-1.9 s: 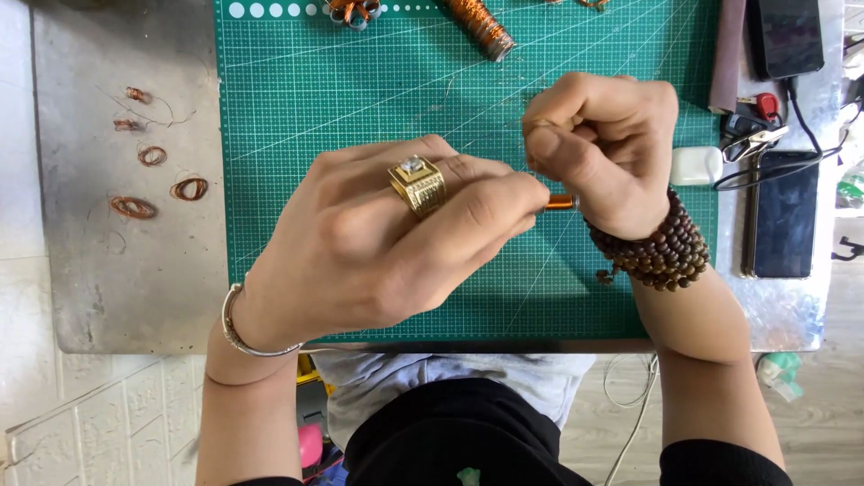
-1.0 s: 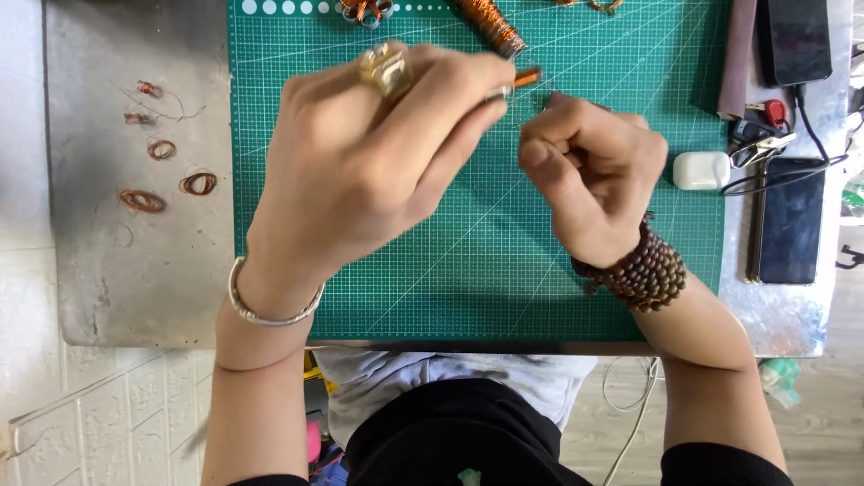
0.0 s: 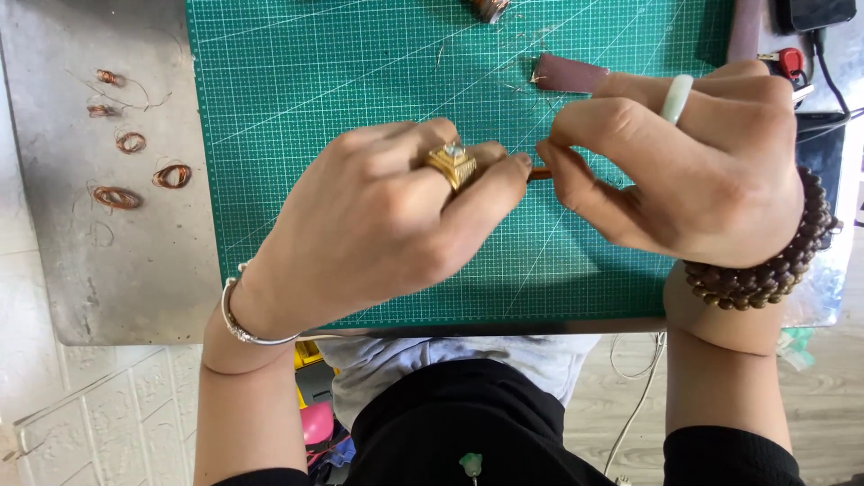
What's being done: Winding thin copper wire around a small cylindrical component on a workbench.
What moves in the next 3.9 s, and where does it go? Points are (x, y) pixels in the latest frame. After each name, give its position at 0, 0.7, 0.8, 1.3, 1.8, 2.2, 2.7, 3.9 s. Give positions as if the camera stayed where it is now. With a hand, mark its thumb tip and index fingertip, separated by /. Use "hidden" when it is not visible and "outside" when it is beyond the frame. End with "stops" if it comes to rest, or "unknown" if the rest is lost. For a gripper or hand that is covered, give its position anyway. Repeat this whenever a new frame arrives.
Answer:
motor rotor with copper-wound shaft: (537, 173) (551, 218) (553, 223) (561, 228) (556, 211) (559, 218) (553, 218) (562, 200)
thin copper wire strand: (537, 151) (541, 188) (541, 190) (550, 162) (534, 177) (531, 183) (531, 184) (534, 156)
left hand: (488, 146)/(481, 172) (517, 199)/(503, 217) (517, 208)/(508, 221) (525, 217)/(515, 229) (499, 179)/(519, 201) (509, 182)/(525, 205) (492, 172)/(517, 208) (535, 181)/(524, 188)
right hand: (548, 140)/(563, 138) (538, 171)/(568, 164) (540, 177)/(570, 167) (541, 178)/(568, 188) (549, 176)/(559, 188) (558, 198)/(554, 208) (551, 199)/(558, 212) (549, 154)/(558, 174)

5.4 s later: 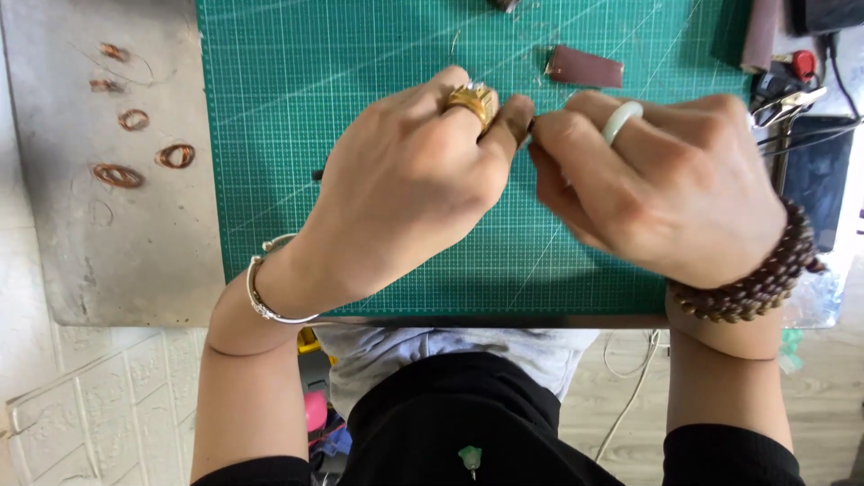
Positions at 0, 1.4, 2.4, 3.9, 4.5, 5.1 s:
motor rotor with copper-wound shaft: (527, 131) (553, 187) (419, 88) (426, 82) (537, 131) (580, 182)
thin copper wire strand: hidden (541, 167) (510, 85) (520, 103) (545, 84) (543, 140)
left hand: (515, 108)/(458, 172) (540, 181)/(510, 166) (493, 87)/(485, 41) (494, 72)/(494, 38) (549, 130)/(539, 99) (520, 162)/(531, 162)
right hand: (531, 135)/(570, 144) (563, 175)/(554, 152) (537, 97)/(527, 134) (546, 156)/(521, 187) (572, 86)/(546, 77) (577, 129)/(547, 119)

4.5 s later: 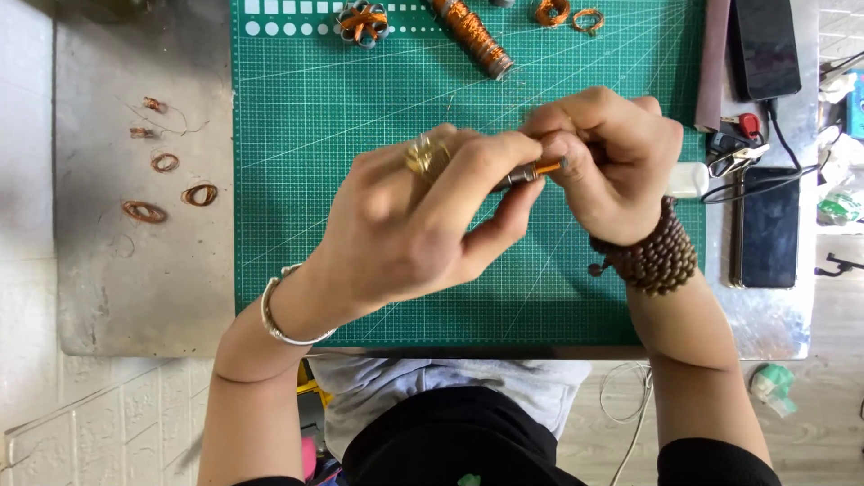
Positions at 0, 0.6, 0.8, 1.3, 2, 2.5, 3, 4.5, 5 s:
motor rotor with copper-wound shaft: (527, 173) (560, 210) (563, 213) (557, 214) (560, 225) (529, 172) (527, 163) (531, 235) (549, 214)
thin copper wire strand: (532, 138) (531, 181) (533, 185) (531, 189) (560, 213) (521, 228) (522, 222) (515, 190) (525, 192)
left hand: (536, 172)/(527, 148) (514, 194)/(522, 195) (524, 208)/(525, 196) (527, 203)/(527, 198) (537, 211)/(530, 212) (506, 183)/(514, 151) (506, 160)/(506, 143) (495, 223)/(482, 217) (492, 192)/(517, 218)
right hand: (553, 140)/(533, 132) (558, 172)/(535, 165) (562, 178)/(538, 170) (559, 181)/(540, 173) (584, 220)/(577, 202) (540, 267)/(549, 258) (534, 258)/(547, 244) (513, 189)/(524, 202) (534, 183)/(540, 198)

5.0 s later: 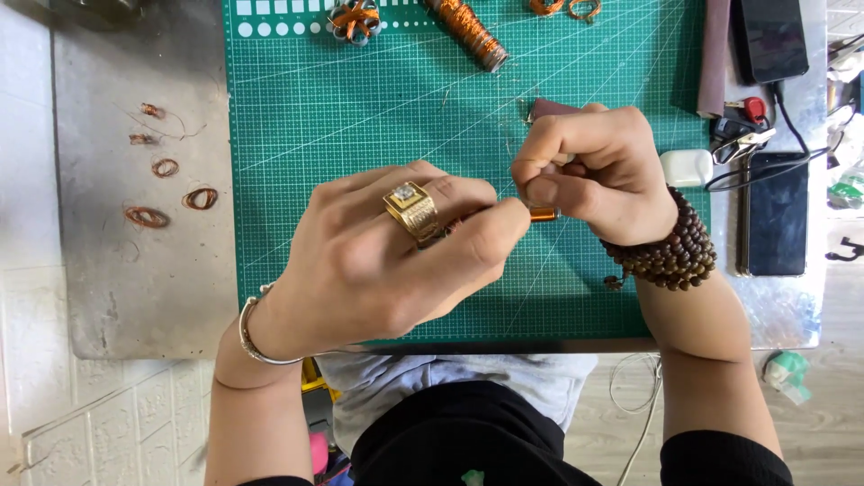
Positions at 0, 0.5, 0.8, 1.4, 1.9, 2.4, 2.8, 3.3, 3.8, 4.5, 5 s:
motor rotor with copper-wound shaft: (540, 213) (540, 207) (505, 207) (498, 192) (437, 149) (457, 132) (497, 182) (510, 228) (495, 204) (499, 198) (506, 176)
thin copper wire strand: (520, 189) (522, 186) (513, 189) (507, 178) (497, 161) (497, 153) (503, 180) (502, 207) (497, 185) (502, 179) (513, 160)
left hand: (482, 192)/(508, 218) (513, 207)/(517, 205) (495, 208)/(485, 182) (484, 192)/(478, 181) (478, 155)/(474, 156) (486, 139)/(475, 120) (486, 189)/(469, 181) (495, 227)/(452, 232) (482, 203)/(453, 203) (484, 198)/(468, 200) (501, 190)/(481, 184)
right hand: (529, 179)/(536, 194) (528, 174)/(536, 189) (524, 181)/(527, 197) (516, 180)/(514, 194) (516, 171)/(511, 176) (512, 170)/(532, 180) (524, 142)/(554, 188) (517, 192)/(516, 176) (507, 188)/(499, 186) (515, 181)/(508, 186) (526, 171)/(517, 179)

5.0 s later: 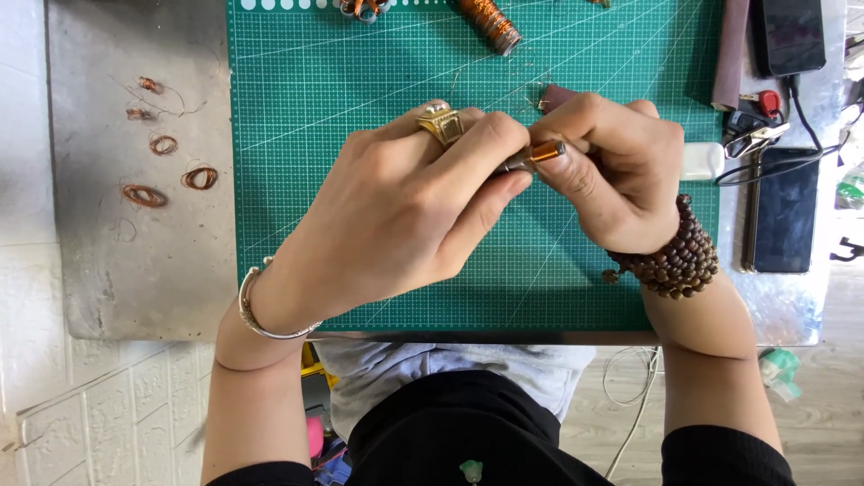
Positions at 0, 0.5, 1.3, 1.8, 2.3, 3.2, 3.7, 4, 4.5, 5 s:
motor rotor with copper-wound shaft: (527, 158) (514, 168) (537, 157) (539, 169) (542, 182) (546, 185) (544, 198) (547, 223) (563, 226) (568, 227)
thin copper wire strand: (532, 143) (539, 155) (568, 133) (579, 140) (572, 162) (568, 179) (572, 186) (567, 198) (560, 208) (558, 208)
left hand: (521, 173)/(500, 166) (529, 172)/(515, 175) (540, 170)/(531, 163) (550, 175)/(542, 173) (557, 191)/(544, 180) (556, 198)/(544, 191) (552, 203)/(534, 210) (556, 222)/(529, 216) (547, 228)/(527, 217) (541, 218)/(516, 221)
right hand: (546, 154)/(534, 164) (562, 156)/(555, 177) (568, 166)/(566, 168) (576, 180)/(579, 174) (579, 191)/(577, 177) (582, 198)/(582, 180) (598, 184)/(579, 192) (586, 189)/(568, 196) (576, 198)/(563, 188) (572, 203)/(556, 195)

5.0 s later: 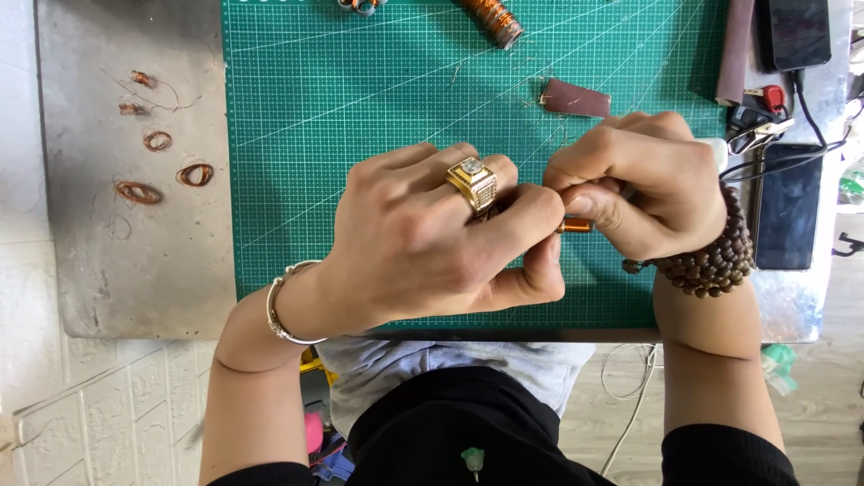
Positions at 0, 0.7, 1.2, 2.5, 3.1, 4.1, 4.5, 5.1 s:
motor rotor with copper-wound shaft: (571, 225) (514, 147) (445, 140) (478, 131) (464, 88) (506, 163) (506, 169) (498, 145)
thin copper wire strand: (560, 205) (562, 125) (521, 131) (533, 132) (514, 122) (560, 142) (563, 156) (561, 119)
left hand: (543, 216)/(517, 219) (545, 156)/(543, 143) (476, 136)/(478, 125) (530, 127)/(521, 131) (510, 77)/(507, 90) (541, 159)/(540, 130) (541, 170)/(541, 142) (532, 151)/(533, 114)
right hand: (574, 200)/(558, 192) (577, 153)/(561, 136) (564, 111)/(538, 142) (536, 136)/(530, 111) (569, 165)/(533, 154) (581, 155)/(582, 117) (592, 157)/(587, 145) (580, 119)/(584, 98)

